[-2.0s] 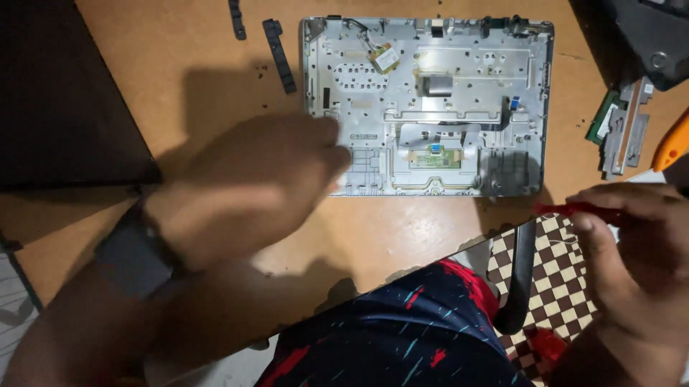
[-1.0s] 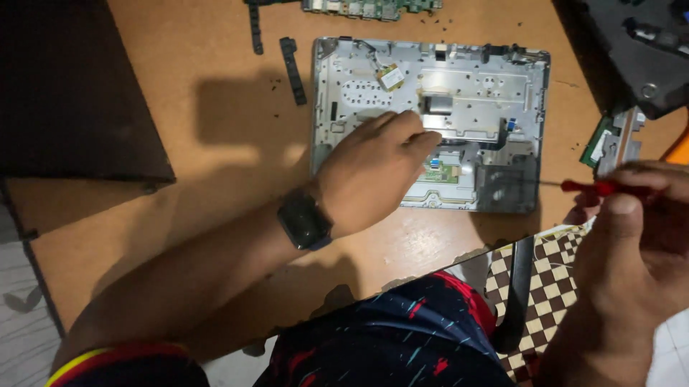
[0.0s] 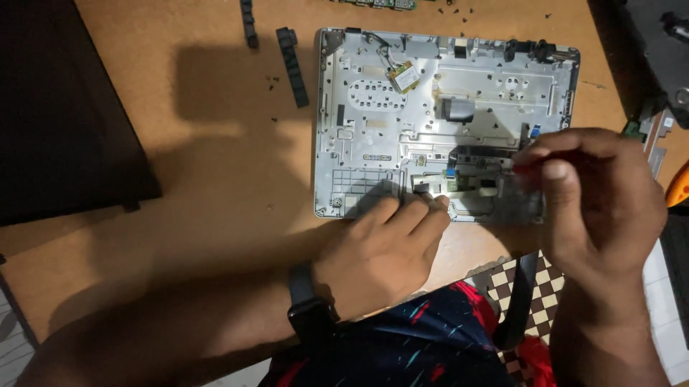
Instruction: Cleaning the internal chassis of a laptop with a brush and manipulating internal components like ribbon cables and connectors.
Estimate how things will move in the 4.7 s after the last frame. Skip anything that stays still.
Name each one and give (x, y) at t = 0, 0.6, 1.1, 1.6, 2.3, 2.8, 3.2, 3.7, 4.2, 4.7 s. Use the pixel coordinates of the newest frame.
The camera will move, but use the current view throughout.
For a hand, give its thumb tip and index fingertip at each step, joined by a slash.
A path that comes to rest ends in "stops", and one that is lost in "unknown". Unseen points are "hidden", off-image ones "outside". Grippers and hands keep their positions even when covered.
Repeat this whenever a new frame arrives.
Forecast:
red precision screwdriver: (524, 167) hidden hidden hidden hidden hidden (542, 152) (553, 167) (532, 165) hidden
black ribbon cable with blue ends: (490, 152) (458, 159) (455, 165) (454, 164) (450, 160) (491, 150) (496, 153) stops
left hand: (435, 225)/(424, 233) (433, 236)/(425, 240) (433, 240)/(427, 232) (431, 240)/(422, 237) (432, 239)/(427, 229) (436, 233)/(428, 224) (436, 226)/(432, 222) stops
right hand: (557, 159)/(553, 145) (471, 188)/(465, 169) (469, 165)/(459, 151) (466, 170)/(461, 151) (475, 158)/(464, 148) (512, 157)/(496, 148) (560, 161)/(541, 95) (578, 163)/(589, 158) (524, 166)/(550, 158) (551, 197)/(528, 166)

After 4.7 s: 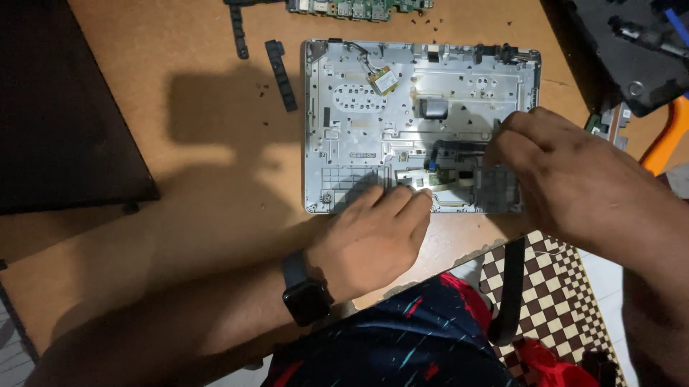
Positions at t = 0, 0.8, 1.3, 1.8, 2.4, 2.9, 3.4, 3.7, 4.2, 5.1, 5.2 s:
red precision screwdriver: hidden hidden (512, 138) (522, 144) (519, 151) (569, 158) (567, 197) (544, 200) (530, 209) (483, 179) (467, 174)
left hand: (419, 212)/(412, 219) (422, 190)/(438, 175) (477, 154)/(463, 160) (475, 153)/(462, 158) (452, 153)/(460, 154) (439, 141)/(464, 134) (284, 154)/(269, 169) (237, 193)/(223, 206) (245, 190)/(258, 195) (401, 229)/(412, 197) (400, 230)/(412, 195)
right hand: (524, 181)/(501, 154) (491, 167)/(488, 143) (488, 160)/(513, 130) (495, 170)/(523, 134) (537, 155)/(538, 144) (573, 162)/(582, 161) (594, 200)/(582, 198) (562, 203)/(562, 200) (531, 215)/(549, 206) (485, 191)/(499, 180) (470, 182)/(484, 173)

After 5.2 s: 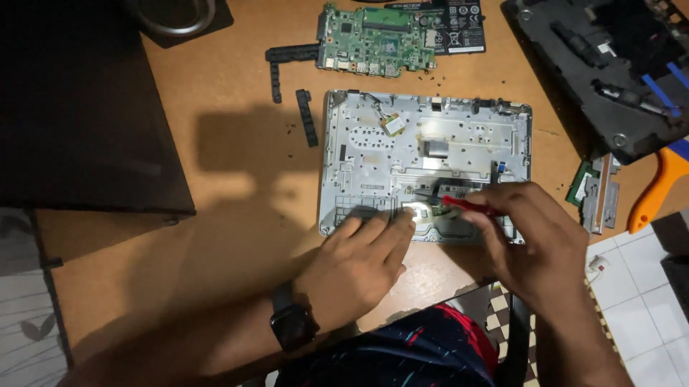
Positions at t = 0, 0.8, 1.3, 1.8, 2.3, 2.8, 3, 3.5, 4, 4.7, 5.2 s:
red precision screwdriver: (461, 203) (436, 191) hidden hidden hidden hidden hidden hidden (430, 181) (407, 199) (476, 207)
left hand: (401, 250)/(413, 220) (398, 254)/(410, 221) (395, 255)/(407, 222) (396, 252)/(408, 222) (395, 256)/(409, 222) (395, 254)/(408, 222) (396, 256)/(409, 222) (395, 257)/(410, 222) (396, 257)/(410, 223) (348, 262)/(343, 265) (296, 225)/(325, 222)
right hand: (463, 210)/(475, 203) (431, 200)/(443, 193) (459, 188)/(422, 191) (426, 195)/(424, 176) (437, 188)/(424, 182) (419, 196)/(415, 174) (433, 186)/(421, 172) (448, 192)/(420, 180) (436, 188)/(426, 175) (394, 210)/(399, 199) (461, 221)/(469, 205)

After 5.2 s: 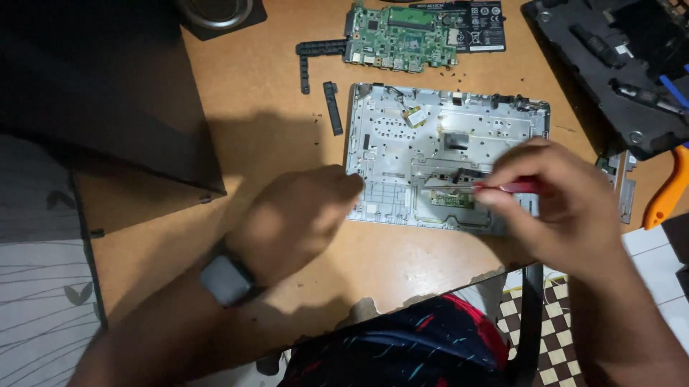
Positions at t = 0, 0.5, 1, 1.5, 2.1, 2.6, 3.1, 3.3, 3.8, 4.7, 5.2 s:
red precision screwdriver: (497, 188) (557, 250) (513, 267) (505, 274) (493, 275) (526, 251) (543, 237) (539, 225) (528, 218) (527, 223) (512, 247)
left hand: (324, 204)/(351, 202) (277, 205)/(285, 212) (321, 207)/(324, 215) (444, 237)/(441, 231) (429, 234)/(441, 226) (423, 222)/(434, 217) (424, 217)/(432, 219) (422, 217)/(429, 215) (423, 221)/(417, 218) (417, 217)/(413, 222) (405, 216)/(413, 222)
right hand: (482, 201)/(491, 186) (576, 228)/(561, 244) (503, 274)/(518, 272) (487, 263)/(490, 245) (480, 264)/(489, 250) (520, 261)/(525, 249) (540, 245)/(548, 240) (533, 235)/(537, 222) (529, 228)/(525, 218) (532, 231)/(534, 232) (516, 258)/(516, 246)

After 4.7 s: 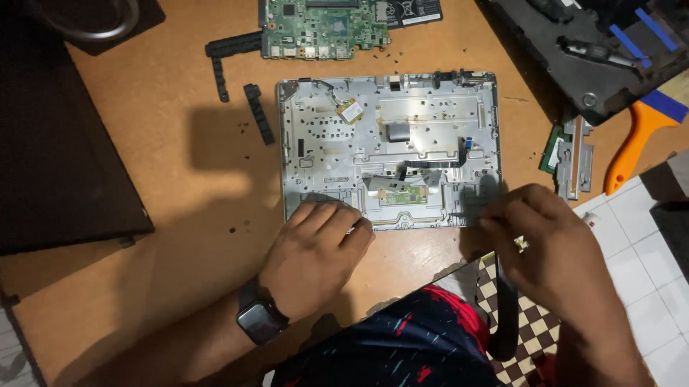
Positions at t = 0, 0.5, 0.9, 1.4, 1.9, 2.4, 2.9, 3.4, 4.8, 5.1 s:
red precision screwdriver: (482, 214) (470, 241) (472, 239) (473, 190) (450, 193) (460, 182) (451, 179) (447, 181) (458, 189) (492, 188)
left hand: (363, 227)/(360, 233) (350, 227)/(360, 232) (362, 228)/(360, 234) (360, 199)/(373, 197) (357, 200)/(371, 197) (359, 199)/(366, 199) (368, 189)/(368, 193) (370, 187)/(371, 190) (372, 188)/(373, 162) (367, 175)/(373, 168)
right hand: (488, 223)/(490, 223) (475, 253)/(474, 240) (474, 250)/(470, 233) (464, 210)/(470, 183) (444, 201)/(438, 193) (481, 198)/(463, 176) (472, 197)/(457, 170) (469, 201)/(454, 174) (468, 199)/(456, 180) (494, 188)/(490, 181)

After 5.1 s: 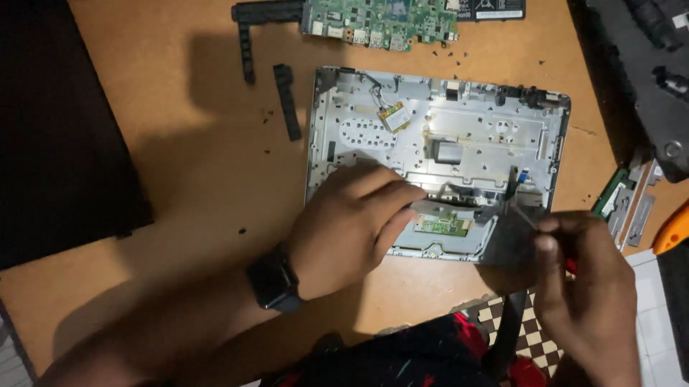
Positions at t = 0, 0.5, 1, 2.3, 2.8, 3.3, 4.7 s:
red precision screwdriver: (544, 234) (537, 206) (682, 200) (570, 272) (564, 270) (572, 254) (583, 216)
touchpad assembly with green circuit board: (444, 226) (454, 218) (527, 190) (474, 224) (466, 233) (469, 207) (427, 188)
left hand: (412, 208)/(419, 199) (418, 209)/(423, 205) (440, 249)/(448, 205) (400, 233)/(429, 219) (404, 249)/(437, 254) (416, 238)/(358, 261) (398, 207)/(398, 220)
right hand: (548, 237)/(542, 225) (509, 213)/(518, 226) (628, 205)/(622, 214) (544, 262)/(554, 249) (551, 284)/(538, 249) (533, 251)/(533, 262) (572, 229)/(605, 216)

